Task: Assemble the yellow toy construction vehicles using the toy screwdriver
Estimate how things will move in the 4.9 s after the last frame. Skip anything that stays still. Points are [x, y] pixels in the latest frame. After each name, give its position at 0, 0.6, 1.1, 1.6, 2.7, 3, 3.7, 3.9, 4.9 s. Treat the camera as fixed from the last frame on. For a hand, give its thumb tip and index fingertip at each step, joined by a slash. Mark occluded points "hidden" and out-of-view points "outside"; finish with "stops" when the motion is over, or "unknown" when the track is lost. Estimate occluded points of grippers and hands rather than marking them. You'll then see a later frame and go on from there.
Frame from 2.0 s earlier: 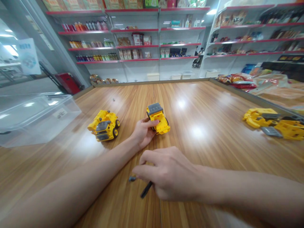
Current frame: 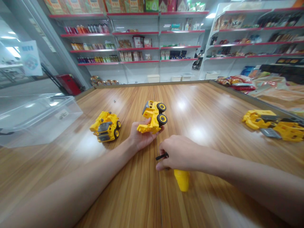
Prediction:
yellow mixer drum bracket: [148, 127] [148, 127] [142, 122] [143, 125] [136, 119] [135, 120] [135, 120] [135, 120] [141, 120]
black toy screwdriver: [162, 157] [175, 128] [173, 117] [172, 120] [165, 117] [172, 116] [168, 119] [169, 119] [173, 117]
left hand: [151, 120]/[156, 112] [151, 118]/[158, 111] [150, 115]/[162, 119] [151, 117]/[162, 114] [146, 114]/[160, 114] [145, 114]/[160, 114] [145, 114]/[159, 114] [145, 114]/[159, 115] [148, 115]/[159, 112]
right hand: [160, 169]/[168, 160] [173, 133]/[179, 134] [165, 119]/[171, 121] [167, 123]/[171, 127] [170, 118]/[165, 118] [168, 118]/[164, 116] [166, 120]/[161, 119] [166, 120]/[161, 119] [167, 119]/[167, 114]

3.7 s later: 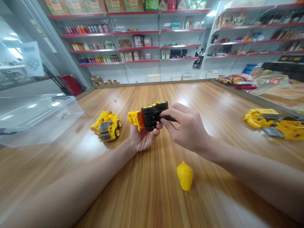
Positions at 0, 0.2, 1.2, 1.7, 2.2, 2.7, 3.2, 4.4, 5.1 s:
yellow toy truck with gray cab roof: [152, 115] [152, 115] [155, 114] [154, 116] [156, 115] [154, 111] [160, 110] [154, 110] [153, 109]
yellow mixer drum bracket: [135, 119] [135, 120] [141, 119] [138, 120] [139, 119] [146, 120] [162, 127] [147, 120] [147, 120]
left hand: [145, 114]/[159, 114] [145, 114]/[159, 115] [148, 114]/[160, 112] [147, 115]/[161, 116] [147, 113]/[161, 113] [148, 115]/[157, 110] [161, 120]/[153, 106] [150, 114]/[154, 111] [150, 114]/[154, 109]
right hand: [166, 120]/[161, 119] [166, 120]/[162, 118] [167, 118]/[168, 113] [169, 120]/[167, 114] [167, 124]/[164, 117] [170, 119]/[166, 110] [171, 119]/[171, 120] [169, 120]/[169, 122] [170, 121]/[169, 118]

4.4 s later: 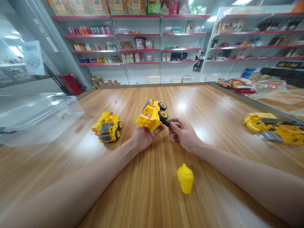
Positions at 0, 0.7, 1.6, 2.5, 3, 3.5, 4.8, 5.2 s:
yellow toy truck with gray cab roof: [155, 111] [154, 111] [158, 112] [153, 112] [156, 116] [160, 117] [161, 117] [159, 115]
yellow mixer drum bracket: [148, 122] [148, 121] [149, 123] [152, 125] [159, 129] [162, 132] [161, 134] [161, 131]
black toy screwdriver: [167, 124] [168, 122] [170, 126] [173, 129] [186, 158] [180, 170] [177, 125] [181, 117]
yellow mixer drum: [185, 179] [185, 179] [185, 179] [185, 179] [182, 184] [175, 195] [166, 130] [166, 125]
left hand: [151, 116]/[155, 113] [151, 115]/[155, 111] [154, 117]/[159, 114] [154, 119]/[156, 114] [160, 124]/[156, 113] [163, 126]/[154, 111] [163, 125]/[155, 109] [161, 123]/[152, 109]
right hand: [170, 123]/[169, 124] [171, 123]/[170, 120] [172, 124]/[169, 132] [170, 135]/[169, 136] [195, 184]/[175, 174] [183, 201]/[171, 188] [167, 127]/[173, 132] [170, 122]/[174, 118]

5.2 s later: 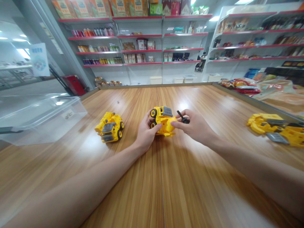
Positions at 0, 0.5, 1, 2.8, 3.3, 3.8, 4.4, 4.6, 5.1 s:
yellow toy truck with gray cab roof: [161, 116] [164, 117] [165, 117] [135, 127] stops
yellow mixer drum bracket: [162, 132] [163, 134] [165, 135] [134, 138] stops
black toy screwdriver: [183, 118] [180, 123] [187, 118] outside hidden hidden hidden hidden [220, 141]
yellow mixer drum: [168, 125] [168, 131] [167, 127] [134, 129] stops
black toy chassis: hidden hidden hidden outside outside outside outside [258, 206] [220, 191]
yellow toy cab frame: hidden hidden hidden outside outside outside [277, 195] [217, 185] [192, 183]
flat yellow toy plate: hidden hidden hidden outside outside [285, 168] [223, 162] [205, 161] [179, 160]
yellow toy dump bed: hidden hidden hidden hidden outside outside [283, 154] [226, 144] [200, 141]
black and yellow toy wheel: hidden hidden hidden hidden hidden outside [261, 159] [211, 151] [188, 147]
left hand: [163, 124]/[154, 110] [166, 126]/[155, 110] [165, 124]/[163, 115] [204, 176]/[208, 147] outside outside [286, 222]/[276, 175] [223, 200]/[222, 165] [190, 217]/[188, 154]
right hand: [172, 123]/[176, 119] [169, 129]/[175, 131] [178, 117]/[175, 122] outside/[286, 129] outside outside [278, 178]/[263, 167] [228, 171]/[219, 158] [213, 148]/[203, 148]

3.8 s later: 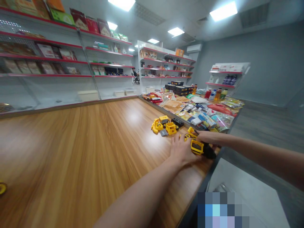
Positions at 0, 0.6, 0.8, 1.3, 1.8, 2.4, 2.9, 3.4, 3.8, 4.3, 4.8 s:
black toy screwdriver: hidden hidden hidden [115, 159] [110, 195] outside [101, 205] [91, 213] [94, 202] [90, 221] [77, 202]
black toy chassis: [209, 152] [168, 185] [127, 211] [91, 227] outside outside outside outside outside outside outside
yellow toy cab frame: [197, 148] [152, 183] [107, 212] outside outside [35, 209] stops
flat yellow toy plate: [159, 156] [120, 178] [103, 188] [52, 218] [49, 217] [26, 201] stops
yellow toy dump bed: [192, 132] [156, 147] [119, 160] [88, 171] stops
black and yellow toy wheel: hidden hidden hidden hidden outside outside [86, 222] [82, 224] [80, 224] [82, 220] [51, 218]
black and yellow toy wheel: [188, 137] [151, 156] [115, 171] [82, 185] stops
left hand: [205, 158]/[193, 141] [156, 200]/[154, 165] [114, 224]/[117, 182] outside/[59, 204] outside/[61, 222] outside outside outside outside outside outside
right hand: [198, 143]/[193, 140] [154, 167]/[152, 161] [118, 187]/[120, 174] [105, 172]/[101, 175] [107, 211]/[83, 219] outside outside/[89, 214] [78, 224]/[81, 224] [77, 218]/[80, 211] [85, 227]/outside [47, 227]/[46, 222]

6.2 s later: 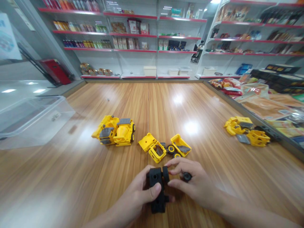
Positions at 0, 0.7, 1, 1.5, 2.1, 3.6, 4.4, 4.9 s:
black toy screwdriver: [186, 177] [181, 176] [181, 176] [179, 170] [173, 163] [174, 168] [174, 167] [177, 174]
black toy chassis: [157, 190] [153, 194] [153, 194] [152, 188] [149, 183] [149, 185] [150, 187] [150, 190]
black and yellow toy wheel: [165, 175] [163, 178] [162, 177] [160, 172] [156, 168] [157, 170] [159, 171] [159, 174]
left hand: [164, 183]/[163, 178] [161, 174]/[162, 174] [160, 171]/[163, 174] [161, 169]/[159, 168] [158, 168]/[155, 163] [159, 170]/[156, 168] [159, 172]/[159, 170] [160, 175]/[160, 172]
right hand: [171, 183]/[174, 180] [174, 179]/[175, 181] [173, 178]/[172, 178] [178, 173]/[177, 170] [181, 168]/[173, 156] [175, 169]/[176, 173] [175, 173]/[172, 169] [175, 177]/[173, 178]

